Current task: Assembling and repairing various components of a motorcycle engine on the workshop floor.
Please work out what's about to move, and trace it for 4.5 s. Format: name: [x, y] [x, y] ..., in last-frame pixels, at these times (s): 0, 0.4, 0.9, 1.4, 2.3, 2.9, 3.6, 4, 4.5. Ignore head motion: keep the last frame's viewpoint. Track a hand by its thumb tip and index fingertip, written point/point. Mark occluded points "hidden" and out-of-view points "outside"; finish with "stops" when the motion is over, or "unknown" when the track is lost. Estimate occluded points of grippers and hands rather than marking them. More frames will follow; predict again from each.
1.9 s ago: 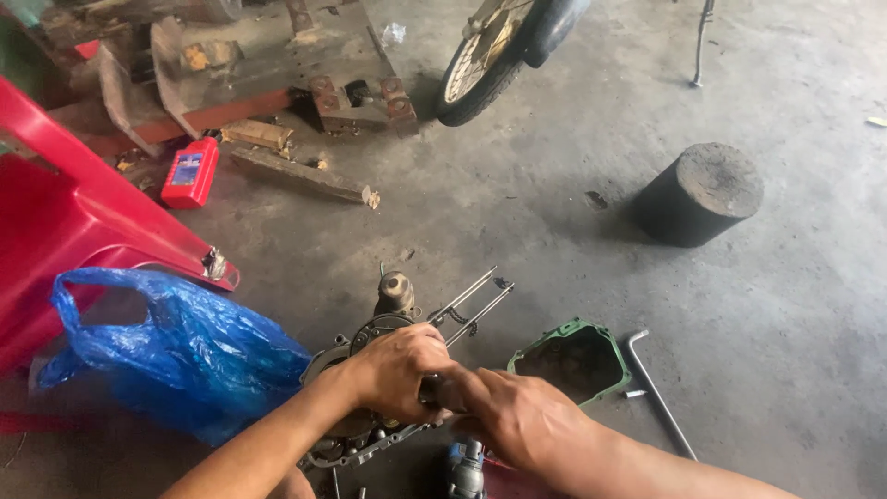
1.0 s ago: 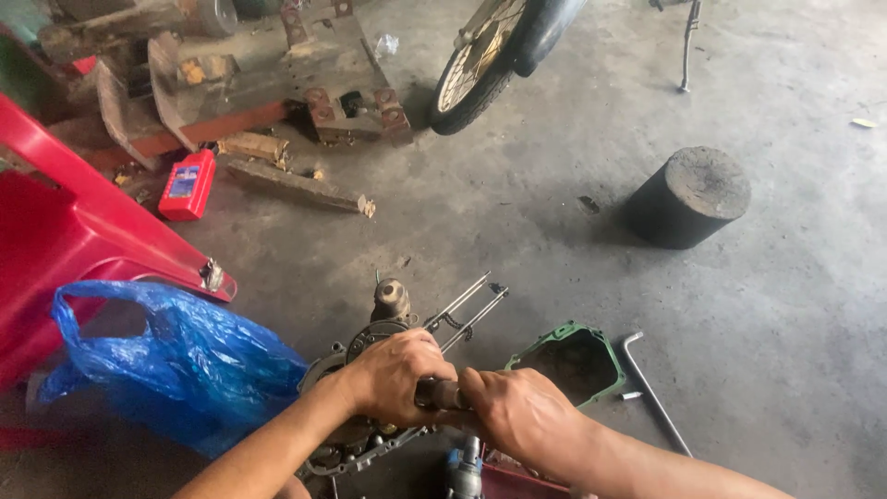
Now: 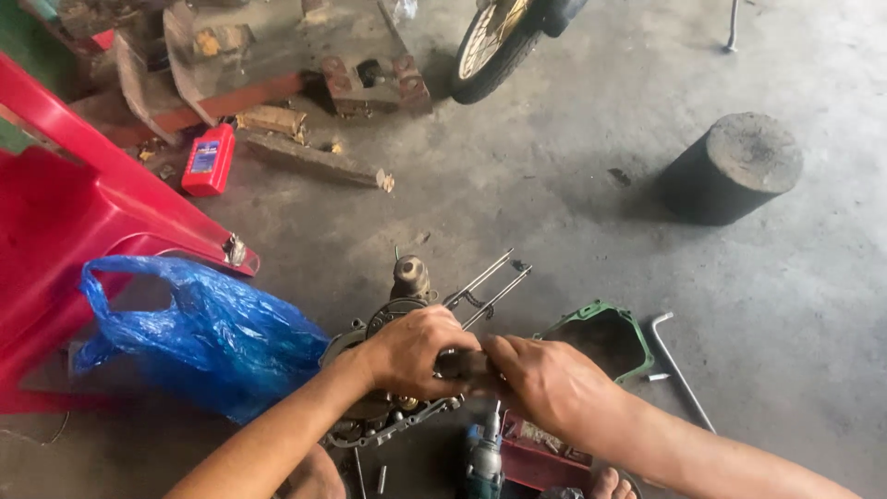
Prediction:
steel manual impact driver: [460, 365] [453, 363] [451, 367] [455, 369] [461, 374] [455, 382] [495, 360] [500, 355] [465, 332]
left hand: [474, 389]/[468, 364] [468, 392]/[468, 364] [464, 399]/[459, 363] [422, 339]/[431, 297] [427, 332]/[429, 297] [428, 333]/[428, 302] [421, 338]/[430, 292] [420, 337]/[428, 293] [423, 339]/[428, 285]
right hand: [485, 388]/[498, 365] [487, 398]/[488, 366] [478, 392]/[474, 369] [496, 381]/[475, 361] [485, 387]/[487, 367] [480, 393]/[486, 379] [505, 379]/[516, 355] [511, 376]/[522, 352] [494, 354]/[481, 337]

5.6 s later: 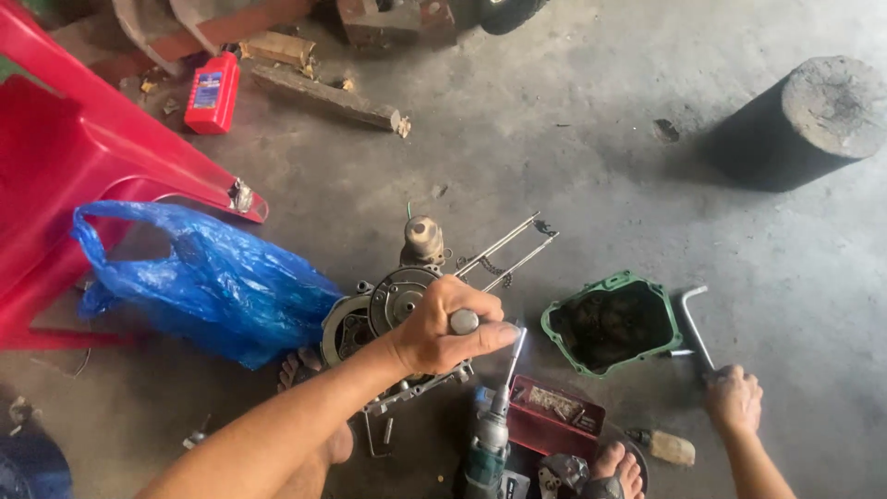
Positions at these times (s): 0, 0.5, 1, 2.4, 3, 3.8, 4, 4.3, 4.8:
steel manual impact driver: [463, 323] [474, 321] [473, 327] [481, 338] [484, 350] [474, 315] [472, 318] [477, 268] [472, 260]
L-shaped steel socket wrench: [704, 353] [758, 335] [578, 341] [525, 347] [531, 354] [541, 324] [490, 283] [472, 278] [475, 267]
left hand: [509, 338]/[482, 345] [527, 311]/[497, 332] [514, 317]/[491, 334] [516, 334]/[500, 344] [518, 343]/[498, 353] [506, 335]/[490, 338] [510, 325]/[490, 328] [505, 285]/[498, 276] [487, 285]/[490, 275]
right hand: [707, 379]/[726, 373] [736, 359]/[750, 364] [604, 396]/[609, 375] [550, 390]/[575, 398] [568, 375]/[590, 382] [550, 378]/[561, 377] [506, 353]/[530, 322] [488, 307]/[509, 267] [491, 302]/[505, 265]

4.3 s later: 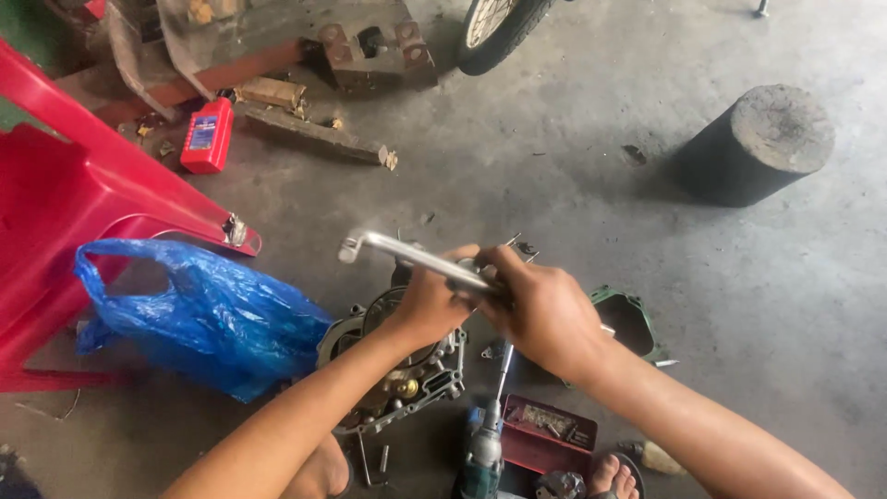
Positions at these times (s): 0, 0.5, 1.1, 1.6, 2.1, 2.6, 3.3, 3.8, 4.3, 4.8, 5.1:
L-shaped steel socket wrench: [455, 273] [450, 267] [447, 269] [449, 265] [448, 267] [450, 258] [485, 274] [514, 272] [484, 286] [587, 182] [488, 274]
left hand: [489, 286]/[482, 277] [473, 287]/[475, 277] [467, 288]/[466, 277] [477, 284]/[471, 277] [479, 284]/[472, 274] [482, 291]/[478, 285] [487, 274]/[473, 284] [486, 291]/[471, 304] [491, 281]/[470, 298] [489, 272]/[472, 290] [485, 284]/[487, 280]
right hand: [472, 301]/[488, 263] [475, 298]/[485, 263] [475, 299]/[480, 264] [477, 297]/[480, 259] [475, 295]/[478, 255] [479, 294]/[485, 263] [516, 304]/[534, 310] [532, 311]/[540, 321] [509, 317]/[529, 328] [557, 267]/[563, 289] [516, 314]/[534, 331]

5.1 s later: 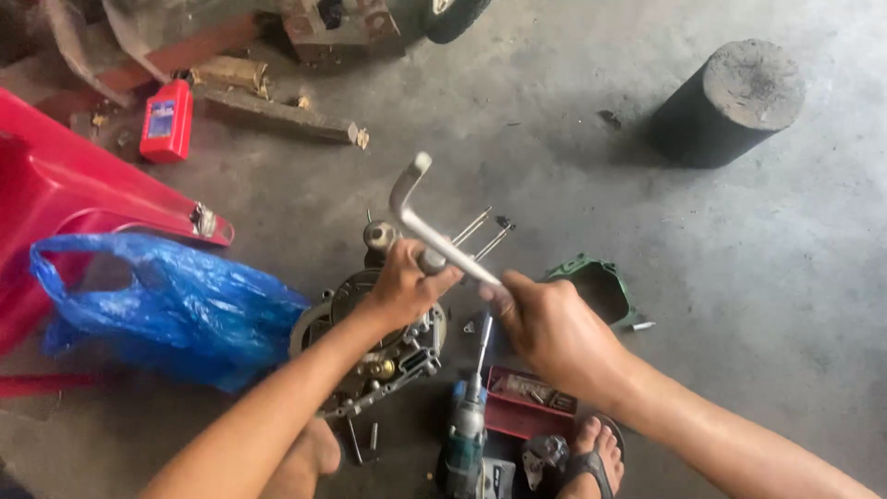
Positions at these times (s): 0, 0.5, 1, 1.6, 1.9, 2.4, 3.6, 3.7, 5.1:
steel manual impact driver: [431, 261] [437, 269] [441, 281] [437, 273] [437, 272] [441, 269] [435, 275] [435, 273] [418, 279]
L-shaped steel socket wrench: [464, 262] [464, 267] [465, 272] [670, 175] [475, 265] [489, 262] [476, 274] [504, 248] [615, 312]
left hand: [464, 271]/[466, 268] [473, 279]/[451, 290] [471, 285]/[459, 270] [470, 266]/[451, 285] [467, 283]/[450, 285] [473, 285]/[455, 293] [469, 281]/[450, 293] [470, 278]/[450, 292] [457, 276]/[440, 283]
right hand: [492, 301]/[512, 317] [560, 255]/[550, 281] [492, 309]/[517, 314] [527, 278]/[533, 282] [497, 319]/[519, 325] [552, 292]/[549, 297] [513, 316]/[541, 315] [530, 302]/[555, 304] [606, 343]/[615, 351]

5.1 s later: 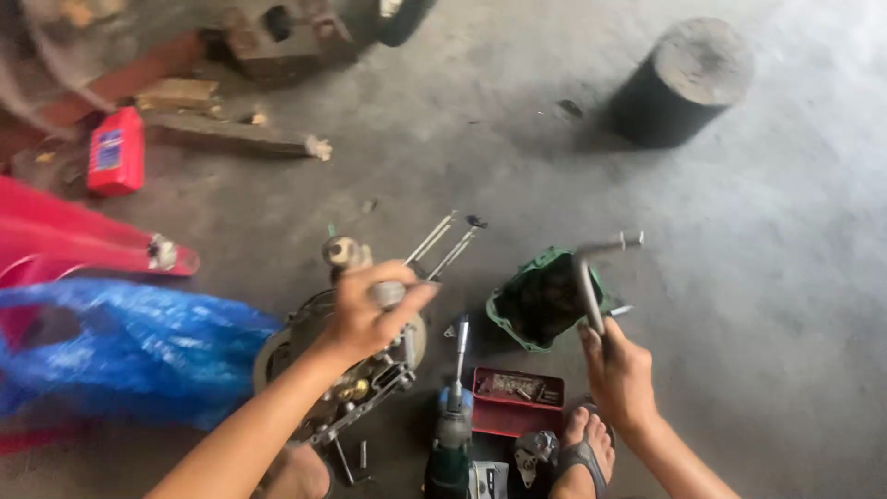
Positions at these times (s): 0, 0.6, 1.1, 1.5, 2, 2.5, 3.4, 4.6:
steel manual impact driver: [387, 294] [360, 273] [368, 269] [365, 265] [366, 262] [360, 266] [381, 405] [623, 384]
L-shaped steel socket wrench: [593, 308] [650, 399] [644, 370] stops
left hand: [427, 287]/[410, 296] [346, 234]/[339, 258] [347, 229]/[341, 256] [354, 228]/[345, 251] [369, 225]/[360, 254] [375, 238]/[368, 262] [484, 393]/[481, 314] outside/[496, 459]
right hand: [589, 338]/[599, 345] [646, 414]/[656, 430] [518, 348]/[518, 331] [453, 322]/[434, 316] [438, 337]/[416, 328] [436, 333]/[416, 329] [465, 394]/[489, 320] [637, 412]/[644, 387]

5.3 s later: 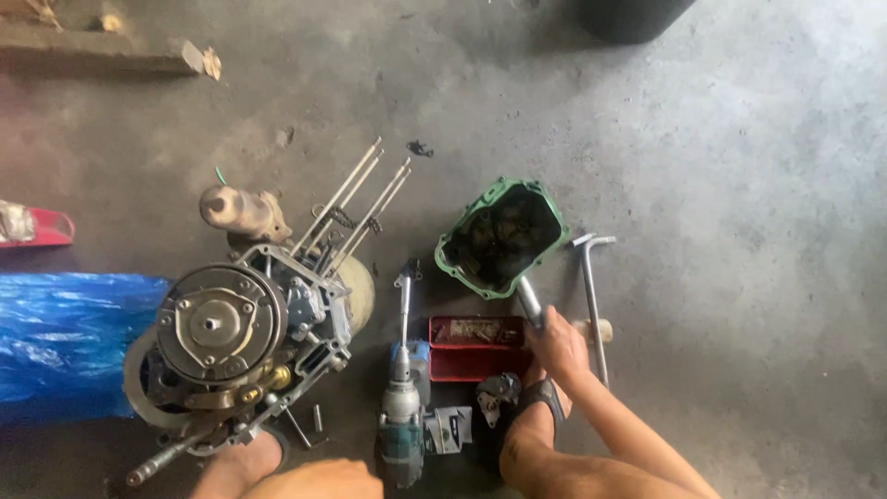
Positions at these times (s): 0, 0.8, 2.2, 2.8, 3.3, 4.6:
dark engine cover with green gasket: [503, 237] [490, 235] [508, 168] stops
teal cordless impact wrench: [402, 421] [388, 425] [436, 237] [439, 255] stops
small clear plastic parts bag: [499, 390] [499, 390] [472, 393] [493, 351] [474, 285] [504, 303]
right hand: [529, 325]/[546, 314] [534, 260]/[480, 264] [479, 399]/[479, 381] [498, 342]/[489, 339] [474, 425]/[465, 423] [530, 312]/[523, 293]

